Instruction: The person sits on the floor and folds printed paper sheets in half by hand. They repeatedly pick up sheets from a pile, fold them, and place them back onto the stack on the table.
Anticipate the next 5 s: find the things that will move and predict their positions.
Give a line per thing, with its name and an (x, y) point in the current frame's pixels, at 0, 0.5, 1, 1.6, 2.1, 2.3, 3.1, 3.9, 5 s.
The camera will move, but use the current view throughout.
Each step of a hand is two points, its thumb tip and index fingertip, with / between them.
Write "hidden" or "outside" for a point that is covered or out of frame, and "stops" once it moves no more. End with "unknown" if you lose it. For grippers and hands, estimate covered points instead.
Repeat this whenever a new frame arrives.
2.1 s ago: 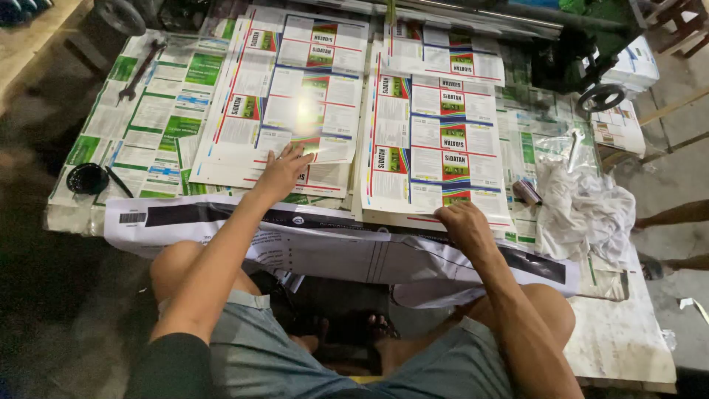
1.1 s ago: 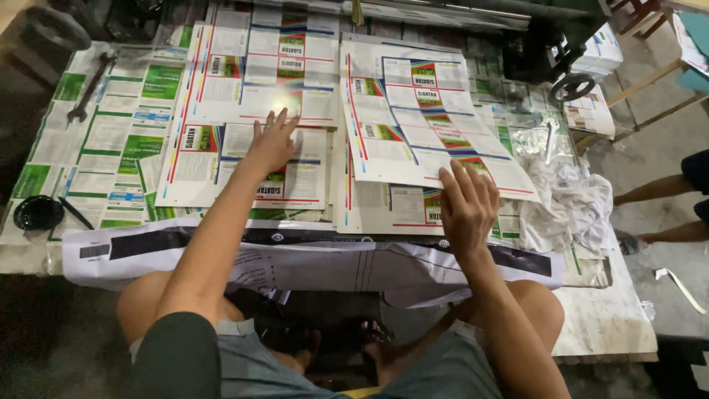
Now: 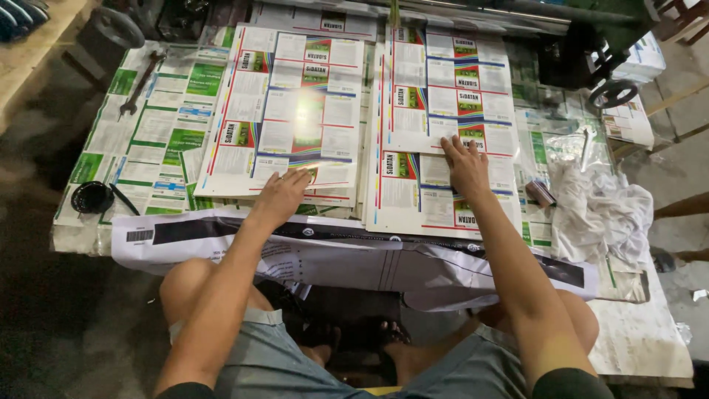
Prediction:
printed label sheet: (290, 109) (286, 106) (292, 94) (298, 68) (301, 38) (301, 38) hidden hidden hidden
printed label sheet: hidden hidden hidden (273, 155) (273, 155) (273, 155) (283, 97) (299, 83) (312, 29)
printed label sheet: (449, 86) (447, 60) (447, 60) hidden hidden hidden hidden hidden hidden
printed label sheet: (438, 194) (438, 194) (439, 167) (435, 119) (450, 137) (453, 132) (450, 58) (450, 58) hidden
printed label sheet: hidden hidden hidden hidden hidden hidden (436, 169) (444, 143) (449, 123)
left hand: (299, 190)/(307, 175) (298, 197)/(311, 173) (305, 177)/(311, 154) (311, 144)/(317, 117) (303, 203)/(308, 172) (298, 207)/(303, 183) (300, 184)/(309, 160) (309, 161)/(315, 144) (301, 200)/(304, 169)
right hand: (446, 156)/(443, 138) (432, 239)/(432, 202) (441, 248)/(434, 221) (473, 201)/(476, 198) (446, 217)/(439, 193) (442, 203)/(437, 183) (435, 182)/(434, 156) (449, 229)/(444, 224) (441, 207)/(436, 185)

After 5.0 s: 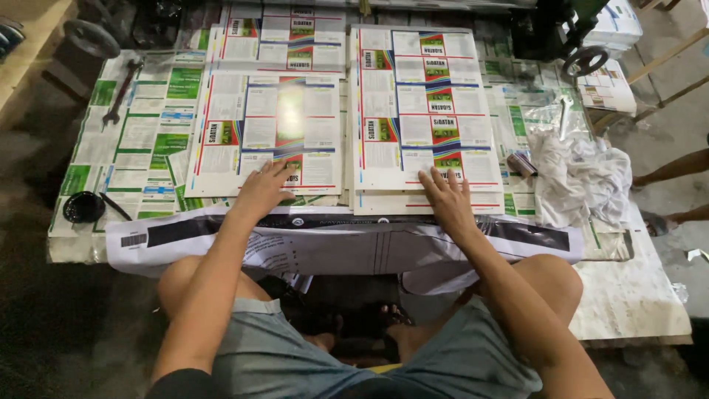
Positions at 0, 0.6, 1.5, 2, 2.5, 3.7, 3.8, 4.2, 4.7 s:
printed label sheet: (269, 127) (264, 85) (258, 122) (278, 95) (294, 78) (287, 21) (287, 21) hidden hidden
printed label sheet: (423, 105) (419, 74) (426, 42) (426, 42) hidden hidden hidden hidden hidden
printed label sheet: hidden (421, 161) (421, 161) (436, 122) (433, 116) (419, 30) (419, 30) hidden hidden
printed label sheet: hidden hidden hidden hidden hidden (434, 141) (434, 140) (420, 139) (434, 136)
left hand: (292, 197)/(293, 167) (292, 181)/(285, 183) (288, 170)/(285, 162) (296, 165)/(304, 150) (303, 148)/(312, 131) (292, 206)/(292, 175) stops
right hand: (428, 191)/(421, 171) (428, 145)/(421, 128) (431, 216)/(425, 192) (451, 193)/(448, 192) (453, 186)/(443, 174) (451, 205)/(441, 200) (454, 195)/(455, 194) (452, 197)/(456, 201) (447, 206)/(448, 203)

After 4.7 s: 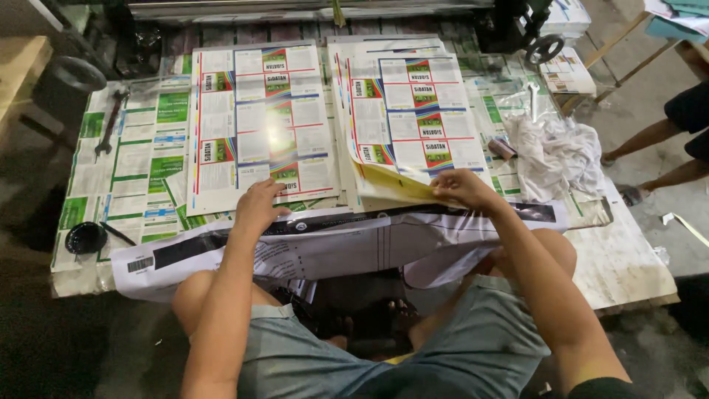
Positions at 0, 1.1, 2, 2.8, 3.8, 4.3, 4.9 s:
printed label sheet: (264, 122) (255, 122) (263, 128) (263, 90) (268, 44) (268, 44) hidden
printed label sheet: hidden hidden hidden (246, 185) (260, 139) (257, 118) (264, 126)
printed label sheet: (412, 124) (392, 83) (408, 43) (408, 43) hidden hidden hidden
printed label sheet: hidden (416, 162) (416, 162) (431, 112) (415, 88) (407, 77) (411, 81)
left hand: (288, 214)/(282, 187) (273, 200)/(279, 189) (285, 203)/(286, 187) (273, 155)/(276, 134) (274, 192)/(275, 190) (273, 181)/(275, 169) (282, 203)/(286, 185)
right hand: (434, 194)/(434, 191) (431, 157)/(408, 144) (424, 218)/(418, 190) (431, 193)/(428, 185) (424, 171)/(411, 149) (412, 142)/(403, 127) (405, 152)/(416, 126)

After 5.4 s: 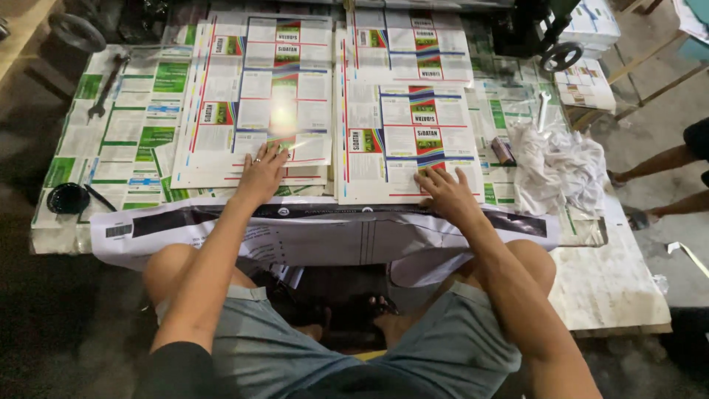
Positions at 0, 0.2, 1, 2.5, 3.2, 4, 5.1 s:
printed label sheet: (264, 89) (265, 81) (272, 62) (271, 8) hidden hidden hidden
printed label sheet: hidden hidden (246, 165) (258, 99) (259, 84) (263, 93) (283, 21)
printed label sheet: (410, 139) (410, 139) (414, 69) (404, 68) (401, 27) (401, 27) hidden
printed label sheet: hidden hidden hidden (361, 118) (361, 118) (418, 111) (424, 87)
left hand: (281, 169)/(285, 150) (281, 158)/(284, 140) (284, 136)/(289, 116) (275, 181)/(275, 169) (268, 161)/(267, 159) (268, 170)/(280, 153) (295, 184)/(285, 149)
right hand: (422, 201)/(419, 171) (425, 197)/(419, 177) (412, 209)/(411, 174) (425, 147)/(414, 127) (417, 196)/(413, 164) (428, 197)/(420, 185) (433, 185)/(417, 165)

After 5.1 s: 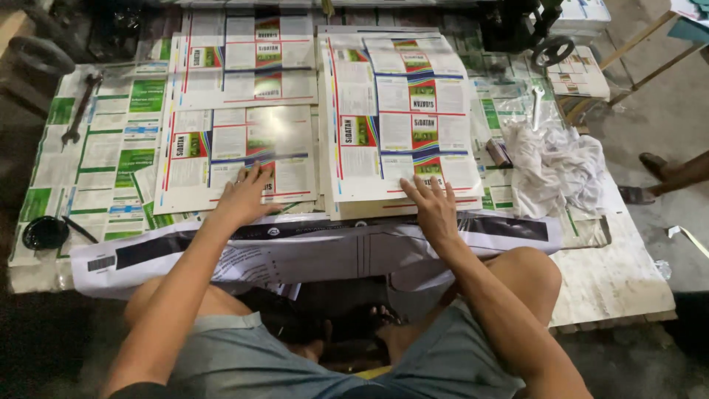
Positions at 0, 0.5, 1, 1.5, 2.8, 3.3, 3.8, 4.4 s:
printed label sheet: (238, 150) (241, 141) (235, 122) (230, 125) (237, 103) (228, 96) (252, 40) (252, 40)
printed label sheet: hidden hidden hidden hidden hidden (217, 194) (217, 194) (240, 136)
printed label sheet: (404, 111) (395, 94) (396, 73) (389, 53) hidden hidden hidden hidden
printed label sheet: hidden (405, 170) (405, 170) (405, 170) (392, 129) (409, 124) (423, 118) (388, 103)
left hand: (280, 204)/(267, 168) (269, 204)/(268, 187) (258, 190)/(254, 188) (255, 190)/(252, 189) (269, 175)/(266, 172) (261, 153)/(260, 147) (279, 181)/(274, 152) (266, 200)/(267, 194)
right hand: (424, 196)/(405, 177) (410, 169)/(400, 150) (399, 137)/(392, 119) (404, 234)/(397, 193) (414, 213)/(408, 206) (406, 211)/(414, 207) (425, 195)/(419, 180) (419, 182)/(411, 172)

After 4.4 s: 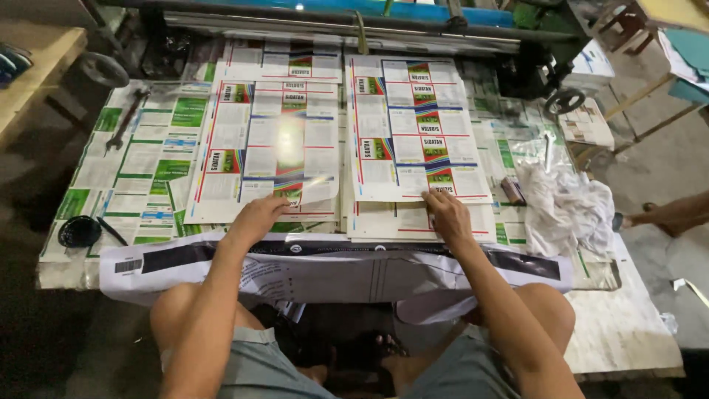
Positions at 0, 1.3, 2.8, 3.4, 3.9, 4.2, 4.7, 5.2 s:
printed label sheet: (269, 146) (272, 135) (288, 102) (289, 58) (289, 58) hidden hidden hidden
printed label sheet: hidden hidden (297, 168) (297, 168) (264, 129) (266, 125) (286, 139) (288, 147)
printed label sheet: (414, 127) (417, 79) hidden hidden hidden hidden hidden hidden
printed label sheet: (412, 219) (412, 219) (471, 132) (431, 135) (414, 109) (415, 101) (428, 82) (428, 82)
printed label sheet: hidden hidden hidden hidden (418, 190) (418, 190) (418, 190) (441, 159)
left hand: (286, 209)/(286, 203) (296, 209)/(303, 190) (293, 163)/(301, 138) (295, 219)/(295, 192) (294, 207)/(288, 209) (297, 208)/(299, 200) (296, 209)/(298, 188) (289, 206)/(296, 185)
right hand: (433, 204)/(426, 194) (432, 232)/(423, 218) (446, 211)/(436, 195) (433, 214)/(422, 192) (432, 179)/(421, 160) (425, 166)/(421, 147) (427, 232)/(420, 206) (438, 219)/(436, 216)

